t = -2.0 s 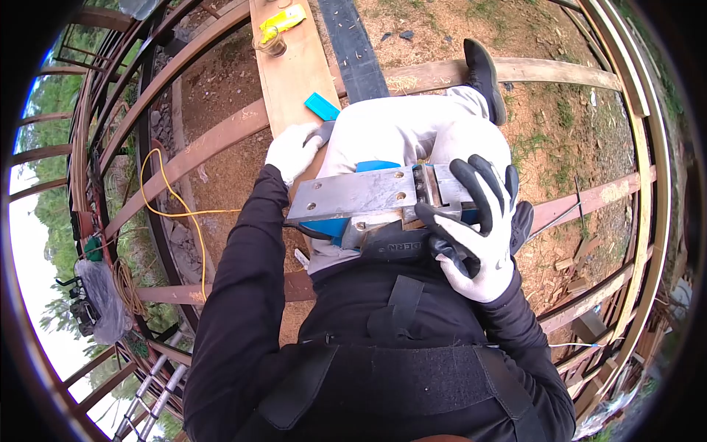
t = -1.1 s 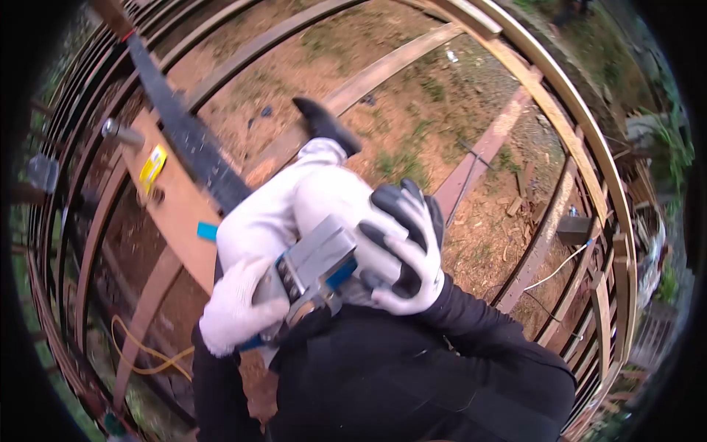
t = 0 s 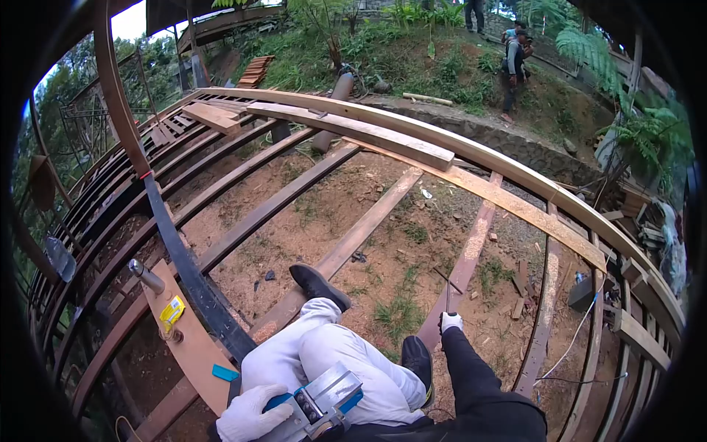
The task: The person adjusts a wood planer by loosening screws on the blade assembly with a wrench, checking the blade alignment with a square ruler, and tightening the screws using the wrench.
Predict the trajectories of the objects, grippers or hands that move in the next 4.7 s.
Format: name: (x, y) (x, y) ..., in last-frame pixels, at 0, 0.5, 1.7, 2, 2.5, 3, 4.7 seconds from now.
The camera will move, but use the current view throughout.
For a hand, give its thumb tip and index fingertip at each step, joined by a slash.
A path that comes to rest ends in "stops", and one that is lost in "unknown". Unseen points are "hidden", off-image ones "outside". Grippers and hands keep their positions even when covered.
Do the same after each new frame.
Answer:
blue and silver electric planer: (306, 411) (292, 424) (295, 425) (296, 425) (296, 425) (297, 425) (309, 431)
black T-handle socket wrench: (447, 304) (391, 243) (281, 345) (260, 371) (260, 378) (259, 378) (255, 383)
left hand: (291, 412)/(283, 391) (259, 384)/(256, 362) outside/(318, 438) outside/(321, 436) outside/(323, 437) outside/(323, 437) (198, 303)/(175, 283)
right hand: (442, 312)/(443, 314) (372, 273)/(355, 260) (221, 301)/(209, 283) (203, 322)/(189, 328) (219, 335)/(197, 342) (226, 335)/(198, 344) (224, 361)/(217, 361)

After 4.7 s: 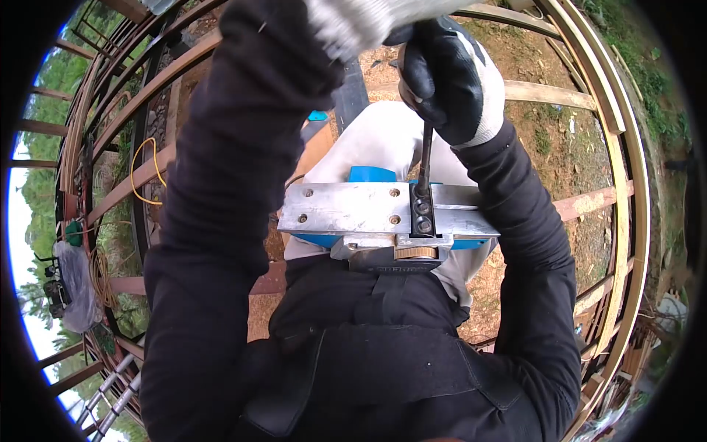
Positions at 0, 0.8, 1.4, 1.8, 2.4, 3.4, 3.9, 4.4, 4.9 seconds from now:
black T-handle socket wrench: (429, 110) hidden hidden (454, 143) (475, 146) (461, 192) (457, 193) (469, 186) (481, 203)

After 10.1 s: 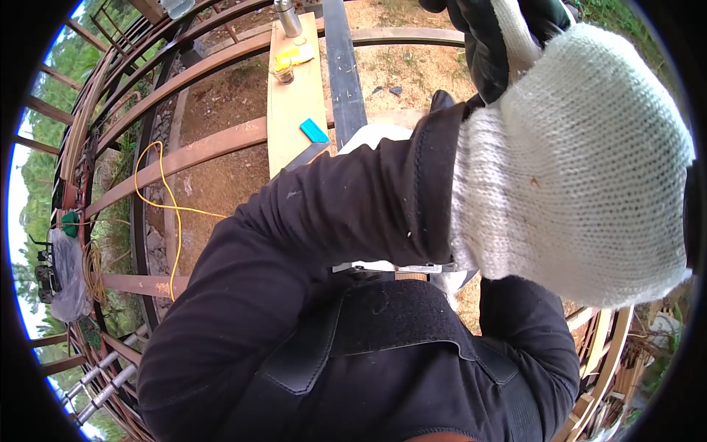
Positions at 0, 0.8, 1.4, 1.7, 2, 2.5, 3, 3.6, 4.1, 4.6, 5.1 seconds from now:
black T-handle socket wrench: hidden hidden hidden hidden (434, 171) (449, 149) (419, 148) (429, 108) (472, 156) (475, 146) (476, 151)
left hand: (547, 91)/(626, 103) (568, 110)/(645, 128) (577, 146)/(637, 147) (661, 270)/(670, 222) (586, 110)/(572, 76) (377, 184)/(382, 157) (359, 97)/(361, 66) outside (553, 48)/(528, 14) (557, 23)/(495, 14) (548, 36)/(501, 19)
right hand: (434, 25)/(447, 55) outside/(454, 0) outside (537, 33)/(495, 20) (471, 125)/(447, 108) (503, 65)/(459, 36) (459, 64)/(400, 46) (452, 86)/(431, 67) (636, 63)/(610, 92) (631, 84)/(605, 112) (632, 105)/(605, 124)

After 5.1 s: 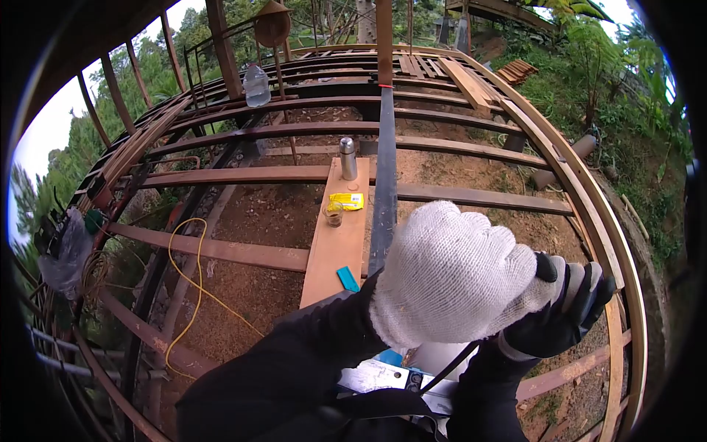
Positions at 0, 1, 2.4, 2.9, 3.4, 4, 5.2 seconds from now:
black T-handle socket wrench: (472, 347) (463, 344) (448, 330) (443, 334) (438, 337) hidden (477, 348)
left hand: (532, 279)/(505, 273) (529, 286)/(484, 272) (475, 278)/(480, 256) (474, 284)/(487, 263) (474, 285)/(494, 264) (531, 299)/(526, 276) (550, 327)/(546, 299)
right hand: (604, 286)/(575, 311) (603, 291)/(569, 317) (482, 274)/(457, 268) (475, 294)/(446, 291) (470, 275)/(441, 278) (474, 231)/(487, 193) (505, 251)/(518, 232)

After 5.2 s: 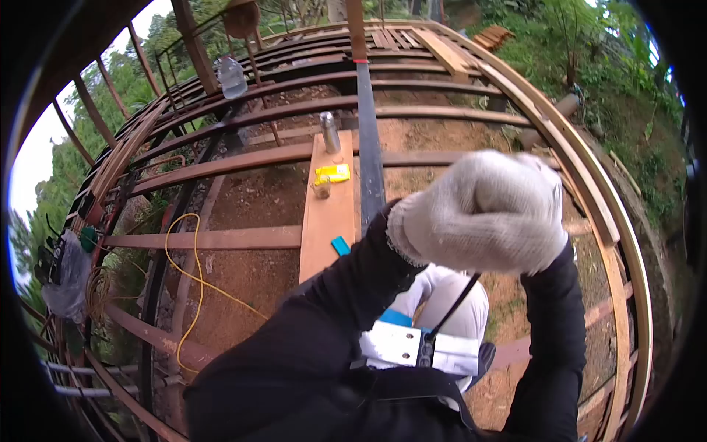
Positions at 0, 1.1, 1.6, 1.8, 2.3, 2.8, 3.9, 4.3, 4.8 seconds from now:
blue and silver electric planer: (407, 347) (407, 347) (407, 347) (407, 347) (407, 347) (407, 347) (407, 347) (405, 311) (431, 313)
black T-handle socket wrench: (473, 281) (471, 269) (470, 269) (470, 270) (473, 244) (468, 321) (513, 280) (505, 338) (520, 367)
left hand: (539, 240)/(529, 214) (451, 327)/(456, 318) (454, 326)/(456, 314) (454, 328)/(455, 316) (444, 248)/(437, 220) (609, 291)/(563, 281) (410, 287)/(422, 261) (385, 332)/(402, 308) (393, 330)/(410, 306)
right hand: (487, 187)/(498, 168) (489, 149)/(483, 136) (479, 149)/(472, 122) (478, 148)/(472, 121) (458, 152)/(456, 141) (459, 178)/(477, 184) (548, 212)/(535, 199) (504, 328)/(503, 322) (532, 349)/(532, 348)

